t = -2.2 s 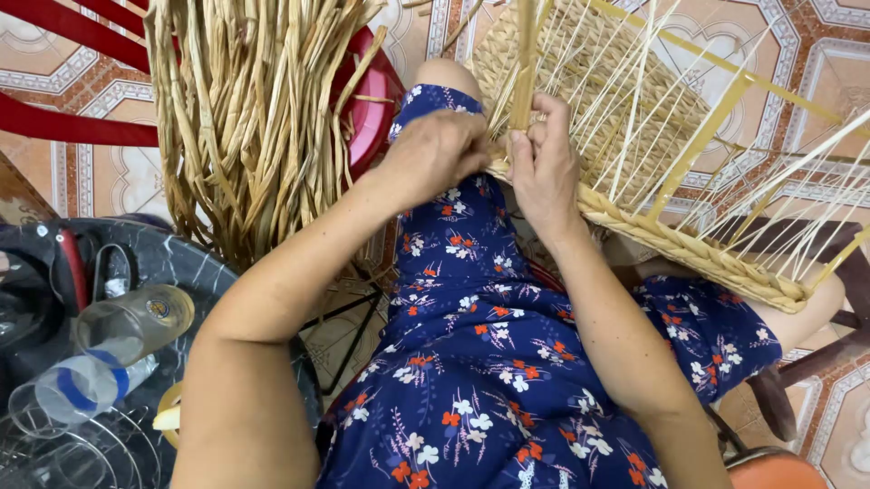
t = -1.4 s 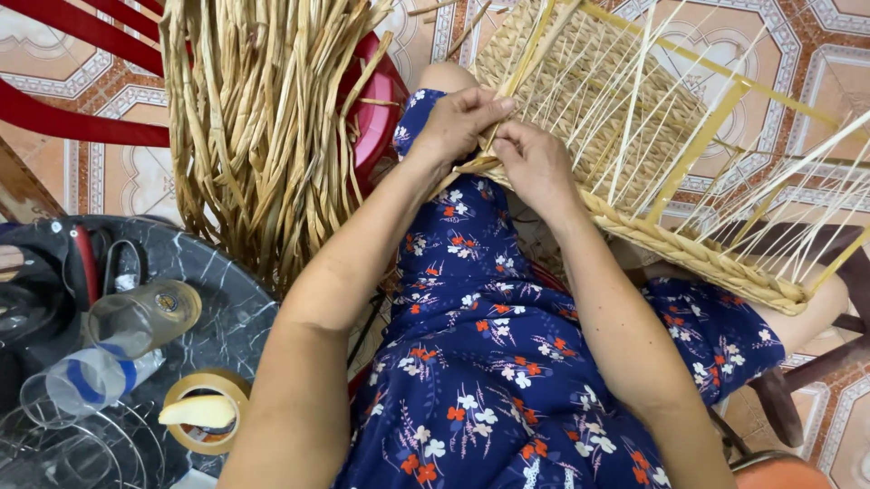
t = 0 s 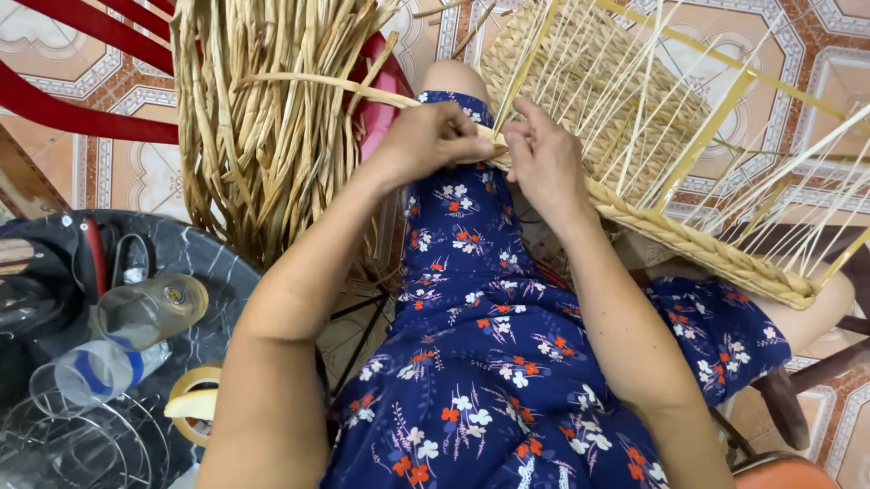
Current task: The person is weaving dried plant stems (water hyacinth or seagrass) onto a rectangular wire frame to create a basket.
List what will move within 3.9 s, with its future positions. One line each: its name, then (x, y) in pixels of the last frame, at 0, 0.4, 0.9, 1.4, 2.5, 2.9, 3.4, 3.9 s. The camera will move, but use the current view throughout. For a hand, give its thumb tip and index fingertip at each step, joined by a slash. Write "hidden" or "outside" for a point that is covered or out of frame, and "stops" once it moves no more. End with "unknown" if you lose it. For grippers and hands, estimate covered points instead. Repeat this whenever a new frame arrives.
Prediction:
partly woven wire-frame basket: (673, 166) (676, 165) (678, 167) (701, 162) (703, 161) (702, 172) (688, 167) (694, 166)
long flat dried stem: (374, 94) (367, 90) (370, 86) (453, 132) (612, 281) (602, 292) (679, 308) (755, 307)
short dried stem end: (483, 152) (486, 137) (480, 135) (499, 126) hidden hidden hidden hidden
left hand: (488, 150)/(470, 143) (483, 134)/(490, 121) (477, 143)/(476, 130) (493, 105)/(500, 98) (534, 92)/(527, 34) (542, 134)/(536, 74) (674, 297)/(694, 288) (775, 302)/(768, 287)
right hand: (511, 132)/(519, 98) (512, 136)/(510, 111) (508, 138)/(507, 120) (517, 137)/(536, 135) (817, 279)/(826, 265) (800, 299)/(867, 267) (787, 297)/(806, 280) (789, 296)/(801, 291)

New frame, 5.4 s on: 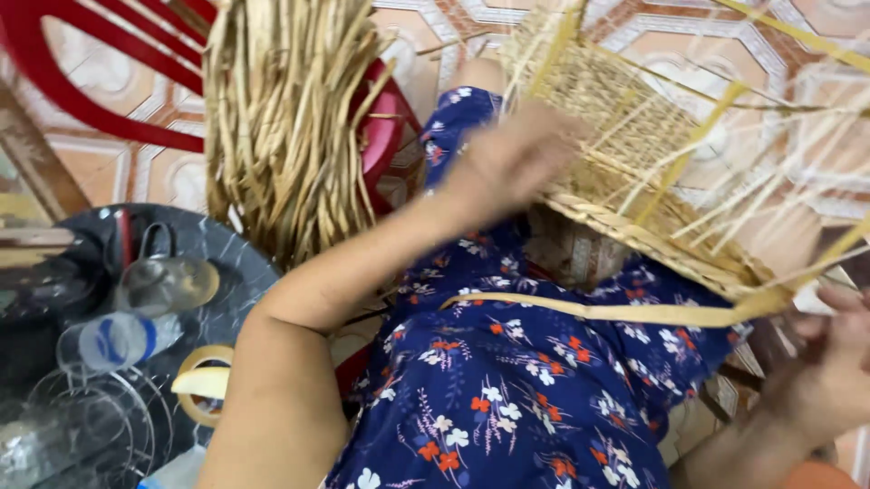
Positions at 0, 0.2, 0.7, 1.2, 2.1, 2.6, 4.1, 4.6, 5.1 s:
partly woven wire-frame basket: (680, 177) (660, 170) (673, 183) (671, 174) (681, 175) (663, 174) (682, 180) (658, 180) (669, 169)
long flat dried stem: (612, 312) (613, 308) (621, 320) (606, 309) (726, 302) (683, 317) (633, 192) (831, 226) (644, 215)
long curved dried stem: hidden hidden (361, 122) (441, 37) (563, 209) (572, 233) (638, 263) (535, 228) (503, 230)
left hand: (572, 158)/(581, 130) (365, 53)/(369, 49) (353, 121)/(349, 126) (431, 61)/(446, 55) (726, 325)/(775, 277) (778, 291)/(792, 278) (721, 249)/(728, 228) (785, 245)/(734, 248) (688, 240)/(713, 210)
right hand: (848, 313)/(861, 295) (836, 329)/(819, 315) (826, 333)/(830, 314) (858, 339)/(865, 322) (740, 307)/(752, 309) (774, 283)/(789, 281) (728, 285)/(754, 264) (764, 278)/(773, 271) (737, 263)/(752, 250)

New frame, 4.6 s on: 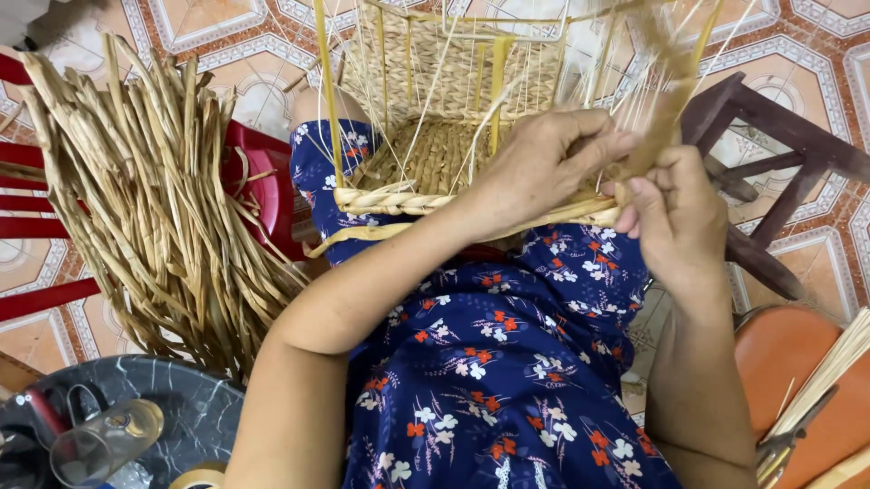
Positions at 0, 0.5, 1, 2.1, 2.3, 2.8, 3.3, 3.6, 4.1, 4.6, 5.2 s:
long flat dried stem: (666, 102) (490, 179) (406, 207) (396, 201) (410, 200) (468, 217) (526, 233) (413, 253) (533, 169) (668, 75) (435, 192)
long curved dried stem: (421, 228) (389, 247) (421, 252) (447, 141) (463, 131) (227, 147) (401, 224) (412, 224) (470, 217) (521, 210) (508, 236)
left hand: (625, 144)/(593, 164) (539, 182)/(544, 145) (555, 211)/(560, 191) (589, 183)/(558, 198) (604, 153)/(597, 155) (581, 187)/(555, 78) (526, 193)/(542, 151) (535, 229)/(577, 166) (559, 191)/(545, 141) (581, 132)/(555, 147) (493, 205)/(479, 194)
right hand: (636, 176)/(641, 165) (605, 175)/(610, 158) (618, 165)/(627, 139) (602, 178)/(619, 157) (621, 174)/(625, 151) (584, 172)/(582, 153) (592, 168)/(598, 162) (619, 157)/(628, 151) (563, 182)/(567, 171) (595, 167)/(597, 155) (568, 167)/(575, 160)

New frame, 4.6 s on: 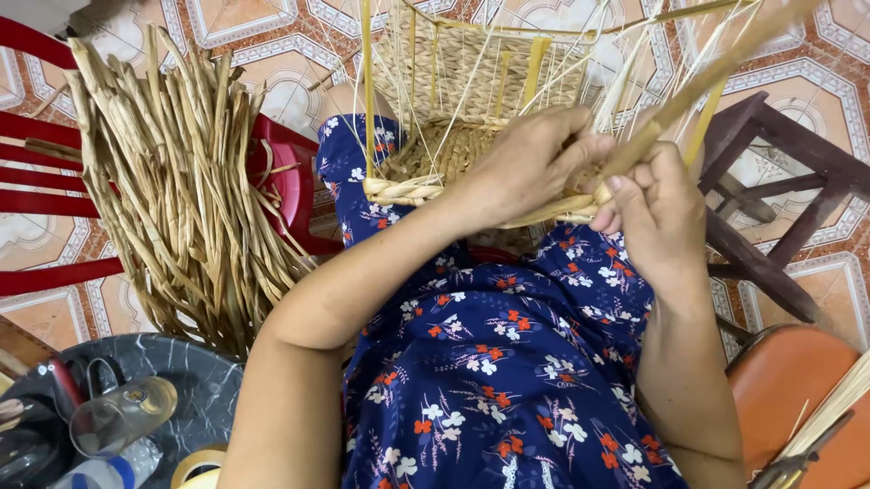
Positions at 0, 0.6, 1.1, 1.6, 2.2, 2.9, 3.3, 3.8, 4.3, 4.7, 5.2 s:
long flat dried stem: (693, 88) (454, 192) (437, 180) (408, 154) (391, 172) (487, 221) (525, 212) (428, 223) (502, 88) (562, 69) (550, 79)
long curved dried stem: (537, 215) (523, 240) (420, 225) (403, 105) (444, 170) (381, 227) (357, 200) (400, 209) (360, 217) (363, 237) (336, 264)
left hand: (603, 140)/(576, 153) (511, 208)/(497, 196) (533, 216)/(541, 191) (552, 216)/(532, 192) (582, 147)/(574, 153) (473, 202)/(454, 187) (498, 259)/(526, 188) (366, 251)/(376, 239) (521, 197)/(519, 176) (511, 150)/(498, 88) (523, 146)/(507, 92)
right hand: (614, 176)/(617, 165) (587, 174)/(595, 168) (652, 157)/(647, 170) (567, 179)/(567, 172) (586, 175)/(590, 164) (560, 169)/(566, 160) (622, 148)/(619, 158) (534, 224)/(530, 181) (551, 178)/(563, 156) (544, 165)/(545, 155) (530, 186)/(534, 161)

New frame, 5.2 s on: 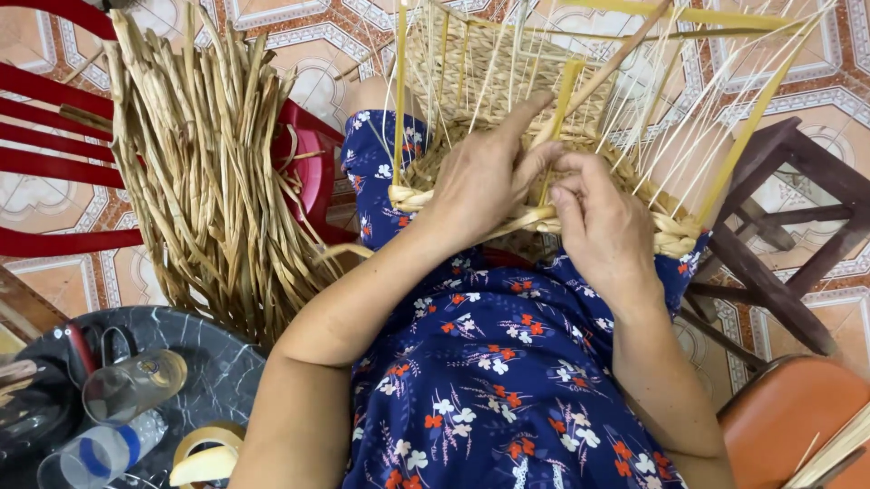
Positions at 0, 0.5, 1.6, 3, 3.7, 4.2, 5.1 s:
partly woven wire-frame basket: (560, 143) (561, 138) (574, 135) (575, 139) stops
long flat dried stem: (591, 84) (488, 182) (456, 183) (386, 263) (518, 220) (487, 200) (583, 96)
long curved dried stem: (356, 250) (456, 238) (389, 232) (532, 87) (371, 214) (318, 198) (367, 202)
left hand: (557, 149)/(545, 93) (450, 175)/(451, 176) (481, 227)/(484, 207) (536, 187)/(567, 189) (504, 261)/(506, 183) (462, 209)/(452, 193) (513, 201)/(508, 193)
right hand: (558, 190)/(565, 165) (559, 182)/(576, 151) (568, 185)/(555, 159) (564, 172)/(555, 165) (567, 164)/(567, 155) (513, 214)/(513, 180) (574, 174)/(574, 164)

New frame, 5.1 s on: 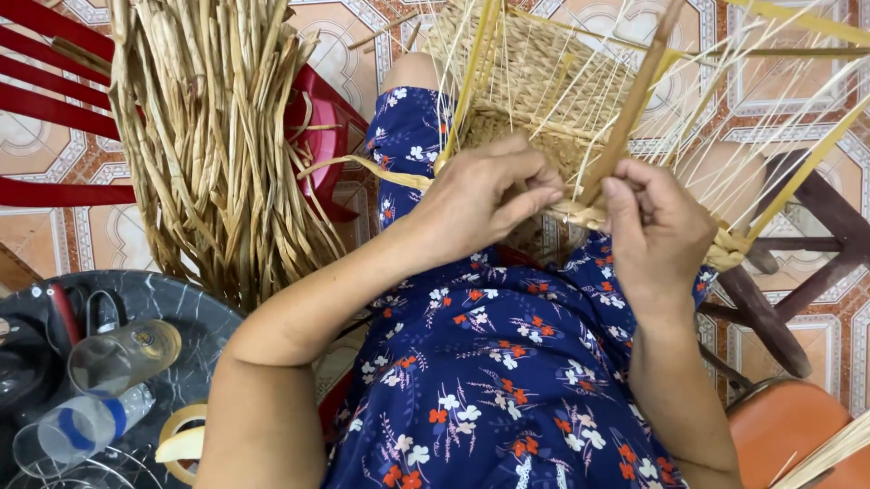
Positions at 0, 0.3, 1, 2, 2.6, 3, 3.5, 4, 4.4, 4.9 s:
long flat dried stem: (636, 98) (511, 146) (524, 269) (600, 107) (436, 167) (447, 174) (459, 182) (471, 197) (481, 209) (501, 180)
long curved dried stem: (401, 178) (402, 176) (409, 169) (394, 202) (383, 223) (354, 149) (518, 66) (375, 160) (487, 179) (345, 176)
left hand: (553, 196)/(548, 187) (528, 176)/(552, 155) (558, 233)/(572, 173) (559, 120)/(546, 160) (517, 250)/(526, 186) (474, 186)/(472, 157) (535, 112)/(511, 112) (515, 186)/(512, 120) (469, 186)/(456, 171) (461, 182)/(477, 165)
right hand: (614, 177)/(616, 167) (594, 180)/(589, 167) (593, 180)/(613, 156) (587, 177)/(592, 163) (563, 172)/(571, 152) (526, 190)/(531, 169) (556, 167)/(560, 156) (530, 178)/(530, 161) (534, 167)/(542, 163) (538, 171)/(533, 166)

